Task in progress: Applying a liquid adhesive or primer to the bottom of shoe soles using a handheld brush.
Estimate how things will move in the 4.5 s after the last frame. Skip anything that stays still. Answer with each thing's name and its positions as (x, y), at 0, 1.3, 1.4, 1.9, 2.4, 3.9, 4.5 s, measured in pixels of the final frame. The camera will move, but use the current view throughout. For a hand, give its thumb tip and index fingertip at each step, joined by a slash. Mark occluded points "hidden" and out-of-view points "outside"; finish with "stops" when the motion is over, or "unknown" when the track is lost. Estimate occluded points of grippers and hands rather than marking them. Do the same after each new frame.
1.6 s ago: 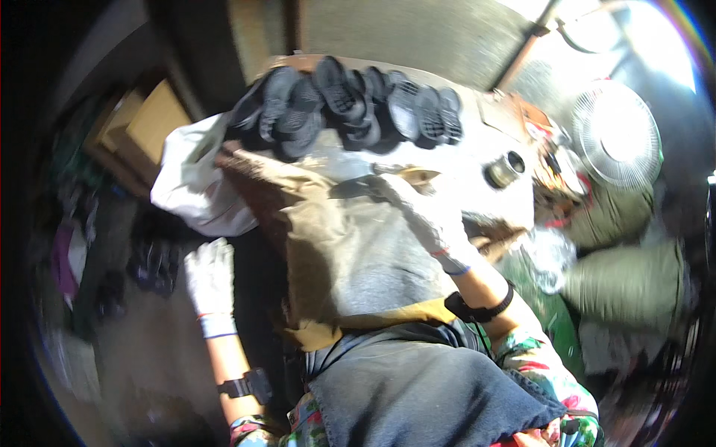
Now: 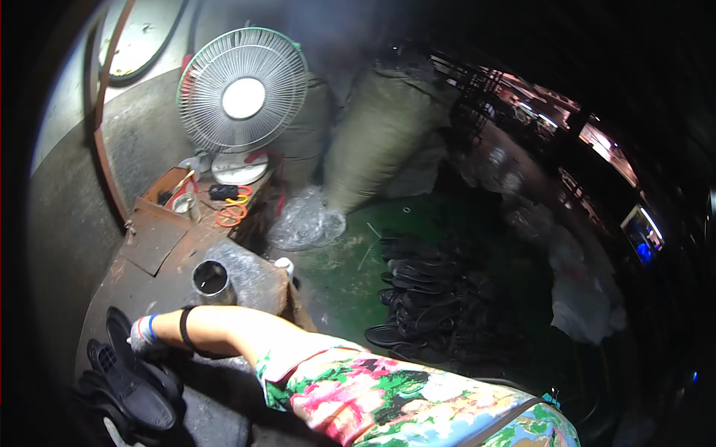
wooden-handled brush: hidden (177, 298) (175, 298) (173, 315) (171, 336) outside outside
black rubber shoe sole: (132, 387) hidden outside outside outside outside outside
right hand: (145, 404)/(140, 399) (176, 295)/(171, 285) (175, 307)/(168, 295) (180, 281)/(185, 280) (180, 339)/(173, 340) outside outside

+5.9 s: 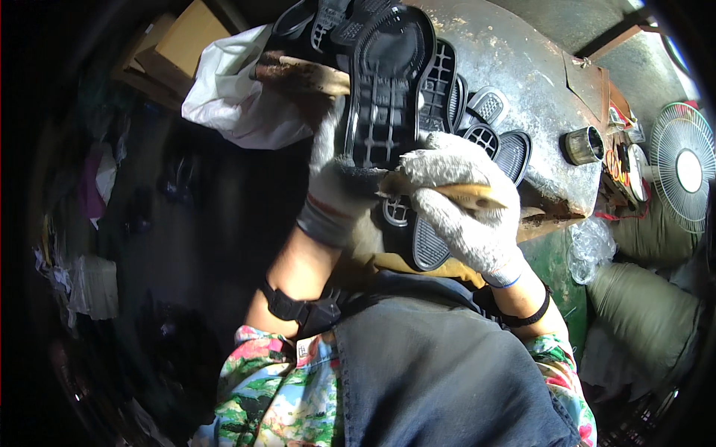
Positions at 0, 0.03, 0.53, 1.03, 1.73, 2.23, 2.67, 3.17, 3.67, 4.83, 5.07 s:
wooden-handled brush: (423, 189) (426, 191) (420, 160) (461, 81) (488, 56) (612, 100) (605, 146) (622, 158) (552, 59) (486, 137) (518, 90)
black rubber shoe sole: (386, 95) (385, 91) (330, 90) (361, 92) (201, 307) hidden hidden hidden hidden hidden hidden
black rubber shoe sole: (436, 106) (436, 106) (436, 106) (436, 106) (436, 106) (436, 106) (486, 128) (506, 58) (547, 97) (437, 109) (442, 134)
left hand: (330, 108)/(383, 100) (330, 96)/(383, 87) (268, 86)/(333, 75) (290, 124)/(350, 122) (172, 285)/(189, 283) (312, 111)/(314, 87) (435, 92)/(443, 94) (438, 67)/(420, 45) (426, 83)/(502, 110) (397, 122)/(394, 85) (395, 146)/(409, 124)
right hand: (418, 196)/(419, 168) (417, 204)/(418, 174) (419, 167)/(417, 147) (452, 85)/(447, 69) (489, 73)/(486, 60) (616, 104)/(619, 93) (600, 145)/(602, 144) (627, 165)/(625, 157) (551, 70)/(553, 61) (482, 146)/(477, 127) (513, 95)/(508, 79)

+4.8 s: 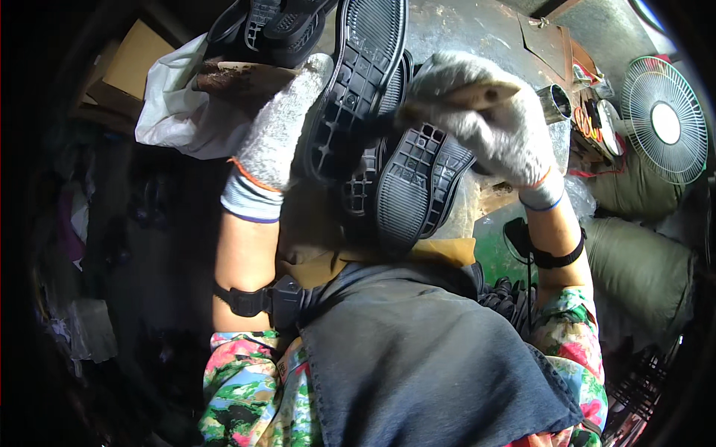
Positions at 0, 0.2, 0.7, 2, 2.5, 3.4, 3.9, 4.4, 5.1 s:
wooden-handled brush: (431, 108) (467, 54) (410, 65) (365, 152) (353, 142) (470, 46) (542, 55) (572, 105) (555, 50)
black rubber shoe sole: (355, 87) (367, 112) (357, 138) (317, 78) (250, 79) (163, 371) hidden hidden hidden
black rubber shoe sole: (360, 188) (360, 188) (360, 188) (360, 188) (360, 188) (360, 188) (360, 188) (366, 115) (379, 70)
left hand: (339, 108)/(333, 69) (341, 133)/(354, 107) (313, 131)/(378, 151) (283, 103)/(339, 86) (211, 88)/(282, 72) (152, 364)/(151, 349) (338, 180)/(313, 167) (325, 148)/(309, 145) (315, 67)/(405, 69)
right hand: (425, 119)/(419, 99) (462, 59)/(455, 44) (395, 78)/(387, 62) (364, 162)/(363, 136) (355, 145)/(354, 129) (478, 51)/(472, 31) (553, 74)/(547, 47) (565, 103)/(568, 102) (553, 65)/(562, 59)

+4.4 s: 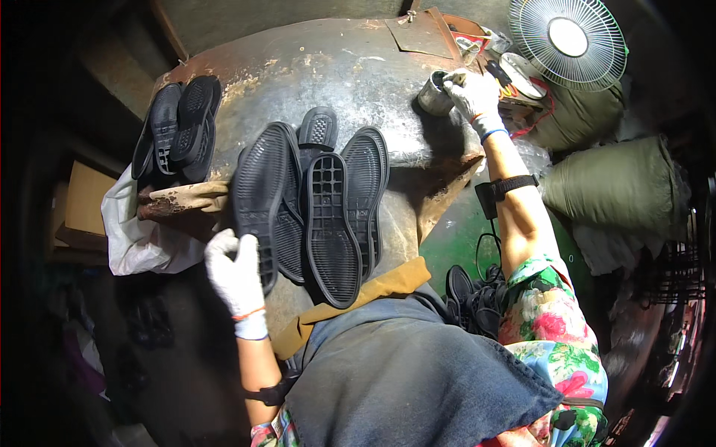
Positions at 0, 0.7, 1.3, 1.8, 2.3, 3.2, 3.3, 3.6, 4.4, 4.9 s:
wooden-handled brush: (456, 80) (399, 45) (292, 164) (295, 205) (309, 120) (295, 185) (295, 177) (261, 176) (251, 252) (252, 161)
black rubber shoe sole: (262, 203) (198, 196) (239, 215) (225, 226) (229, 253) (241, 246) (242, 245) (228, 260) (149, 268) (166, 284)
left hand: (248, 242)/(235, 245) (196, 193)/(261, 156) (236, 205)/(290, 182) (260, 230)/(232, 192) (228, 234)/(285, 227) (239, 247)/(283, 230) (239, 247)/(282, 230) (241, 242)/(281, 227) (143, 246)/(178, 214) (191, 280)/(217, 245)
right hand: (448, 83)/(452, 80) (404, 60)/(410, 49) (297, 162)/(287, 150) (291, 213)/(284, 195) (313, 132)/(306, 121) (289, 176)/(288, 170) (289, 179)/(288, 171) (259, 179)/(260, 166) (248, 262)/(243, 244) (242, 172)/(244, 154)

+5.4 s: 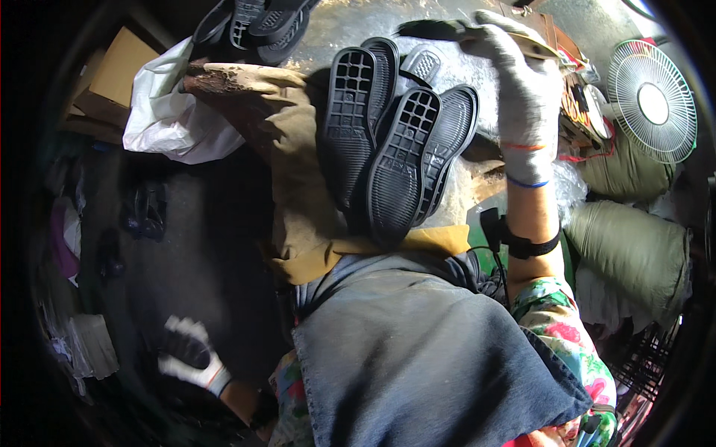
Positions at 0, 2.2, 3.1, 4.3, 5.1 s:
wooden-handled brush: (479, 36) (499, 63) (499, 126) (496, 100) (443, 168)
black rubber shoe sole: (401, 165) (430, 122) (443, 100) (421, 157) (405, 76)
left hand: (161, 348)/(171, 321) (384, 108)/(426, 139) (407, 106)/(418, 72) (381, 143)/(422, 162) (353, 62)/(425, 81)
right hand: (489, 43)/(479, 24) (506, 72)/(497, 48) (496, 124)/(496, 113) (498, 98)/(492, 96) (438, 179)/(442, 155)

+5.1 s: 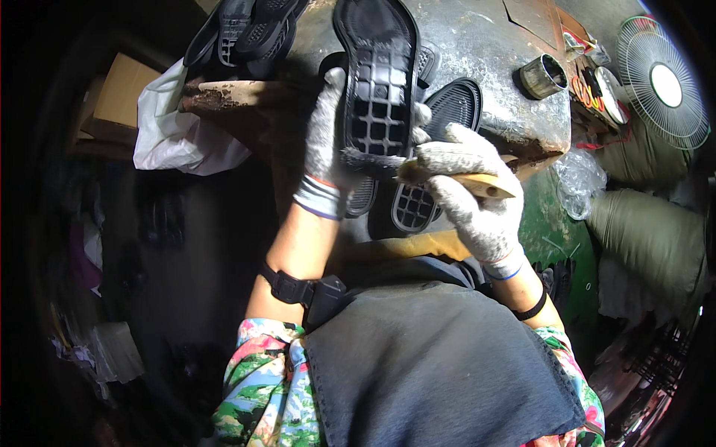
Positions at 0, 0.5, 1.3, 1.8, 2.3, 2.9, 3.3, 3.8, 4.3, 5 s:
wooden-handled brush: (431, 177) (417, 127) (483, 34) (577, 66) (571, 81) (515, 46) (480, 93) (476, 152) (521, 104) (495, 99)
black rubber shoe sole: (378, 84) (348, 73) (213, 351) hidden hidden hidden hidden hidden hidden hidden
black rubber shoe sole: (439, 140) (439, 140) (439, 140) (439, 140) (445, 155) (470, 116) (449, 107) (429, 116) (443, 156) (450, 161)
left hand: (332, 73)/(410, 83) (317, 101)/(347, 83) (188, 350)/(197, 323) (362, 205)/(348, 168) (401, 176)/(403, 145) (386, 100)/(451, 120) (380, 100)/(446, 112) (386, 119)/(400, 97) (396, 144)/(429, 157) (387, 149)/(442, 166)
right hand: (427, 188)/(428, 163) (411, 131)/(410, 114) (494, 35)/(489, 17) (579, 63)/(582, 59) (571, 80)/(568, 74) (528, 54)/(517, 32) (492, 93)/(483, 78) (475, 154)/(471, 139) (515, 108)/(516, 98) (482, 106)/(486, 103)

